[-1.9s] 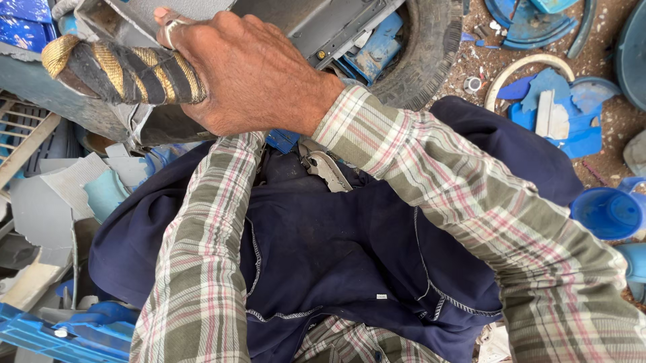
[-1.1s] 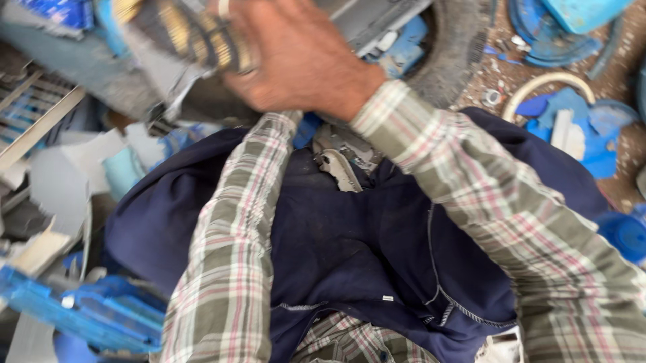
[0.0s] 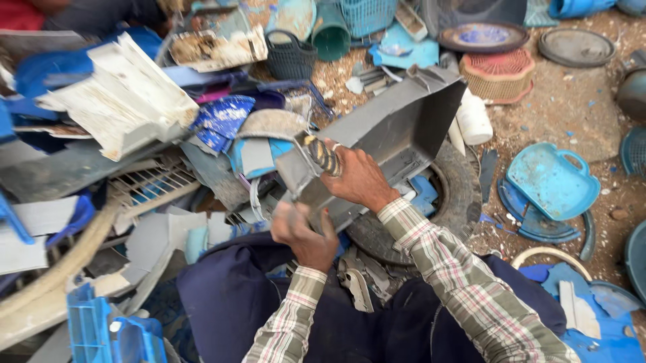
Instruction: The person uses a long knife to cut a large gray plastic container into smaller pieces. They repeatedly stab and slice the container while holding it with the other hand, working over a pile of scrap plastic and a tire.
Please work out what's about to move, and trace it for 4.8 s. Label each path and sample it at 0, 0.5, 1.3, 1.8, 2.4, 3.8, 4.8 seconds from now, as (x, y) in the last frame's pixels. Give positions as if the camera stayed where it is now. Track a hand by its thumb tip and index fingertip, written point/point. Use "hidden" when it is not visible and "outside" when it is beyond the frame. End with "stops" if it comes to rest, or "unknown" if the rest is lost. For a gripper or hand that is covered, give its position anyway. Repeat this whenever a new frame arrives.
long knife with tape-wrapped handle: (327, 159) (423, 176) (481, 210) (458, 204) (444, 194) (368, 166) (367, 170)
large gray plastic container: (378, 141) (383, 157) (434, 160) (433, 157) (429, 161) (438, 164) (434, 166)
left hand: (326, 211)/(303, 203) (308, 171)/(293, 152) (342, 183)/(335, 170) (343, 199)/(331, 180) (371, 221)/(375, 201) (373, 222)/(374, 213) (371, 221)/(373, 210)
right hand: (328, 175)/(329, 142) (409, 148)/(411, 132) (536, 193)/(519, 198) (505, 183)/(495, 190) (452, 171)/(458, 185) (356, 137)/(358, 141) (361, 142)/(358, 149)

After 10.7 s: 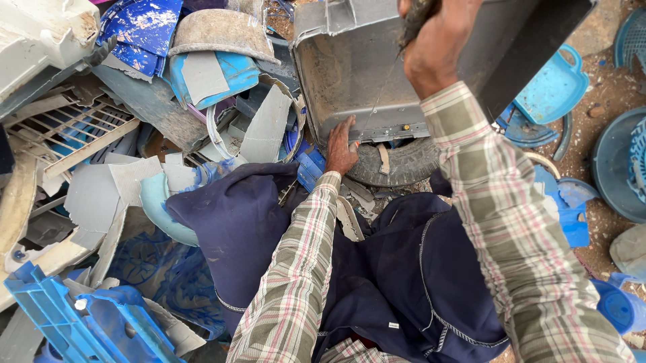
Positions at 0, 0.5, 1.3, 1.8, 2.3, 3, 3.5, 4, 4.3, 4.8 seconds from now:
long knife with tape-wrapped handle: (402, 48) (385, 26) (403, 36) outside (377, 60) (414, 17) (411, 24) (409, 30) (408, 28) (404, 44)
large gray plastic container: (424, 61) (428, 59) (421, 64) (417, 61) (425, 63) (410, 66) (407, 67) (405, 65) (412, 62) (413, 64)
left hand: (353, 145)/(354, 112) (359, 139)/(360, 123) (356, 139)/(357, 129) (353, 138)/(357, 129) (358, 132)/(357, 128) (355, 132)/(356, 124) (354, 130)/(354, 127) (354, 117)/(346, 118) (367, 144)/(362, 123) (362, 145)/(363, 126)
right hand: outside outside outside (445, 20)/outside (389, 80)/(384, 53) (418, 46)/outside (415, 56)/(424, 1) (413, 59)/(424, 3) (414, 60)/(421, 8) (414, 73)/(420, 11)

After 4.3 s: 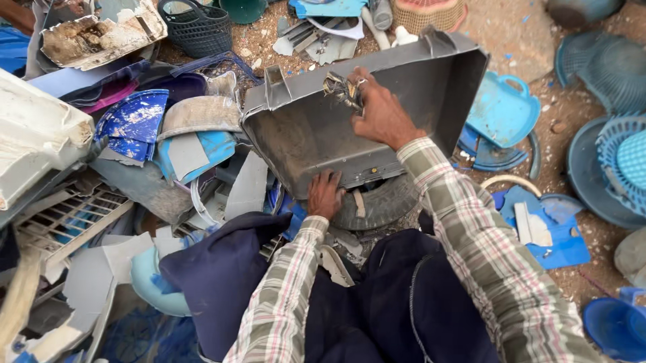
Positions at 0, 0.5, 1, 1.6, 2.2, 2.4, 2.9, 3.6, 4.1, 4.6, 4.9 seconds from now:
long knife with tape-wrapped handle: (346, 94) (344, 107) (345, 103) (394, 109) (419, 125) (417, 127) (410, 126) (415, 124) (394, 125) (426, 108) (412, 97)
left hand: (345, 191)/(337, 173) (340, 193)/(338, 175) (354, 197)/(355, 181) (350, 190)/(354, 161) (352, 191)/(358, 174) (354, 190)/(358, 174) (354, 189)/(358, 176) (353, 193)/(354, 176) (353, 191)/(357, 178) (353, 192)/(360, 180) (353, 194)/(360, 183)
right hand: (357, 118)/(353, 77) (359, 128)/(351, 80) (360, 123)/(353, 78) (408, 64)/(400, 67) (447, 79)/(442, 90) (445, 83)/(439, 92) (448, 86)/(465, 67) (454, 63)/(441, 79) (424, 53)/(463, 33) (477, 41)/(530, 26) (439, 37)/(461, 20)

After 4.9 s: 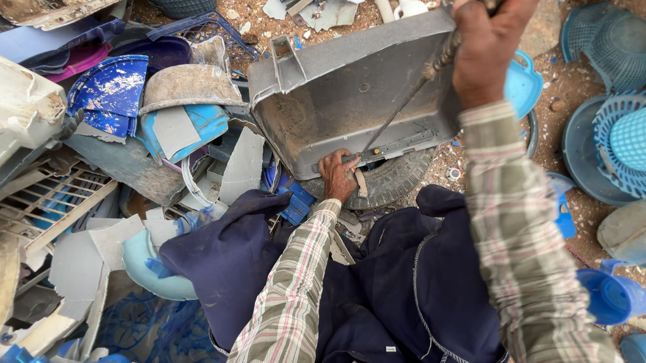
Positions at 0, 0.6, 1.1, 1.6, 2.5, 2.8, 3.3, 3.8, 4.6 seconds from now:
long knife with tape-wrapped handle: (430, 73) (407, 82) (392, 83) (401, 107) (429, 97) (431, 106) (432, 126) (432, 127) (422, 121)
left hand: (352, 171)/(360, 160) (352, 170)/(349, 149) (353, 170)/(348, 146) (353, 168)/(357, 151) (353, 170)/(358, 151) (352, 170)/(359, 147) (352, 170)/(359, 145) (354, 169)/(360, 153) (352, 170)/(357, 152)
right hand: (467, 6)/outside (428, 15)/outside (390, 36)/(410, 5) (435, 33)/(448, 10) (509, 45)/outside (533, 52)/(504, 35) (556, 74)/(493, 86) (541, 77)/(489, 91) (518, 68)/(460, 75)

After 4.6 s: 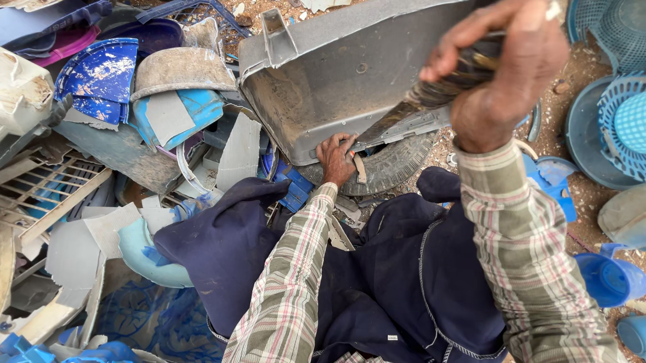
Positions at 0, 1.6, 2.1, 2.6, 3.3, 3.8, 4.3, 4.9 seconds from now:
long knife with tape-wrapped handle: (424, 96) hidden (407, 67) (410, 59) (404, 78) (383, 68) (382, 62) (388, 58)

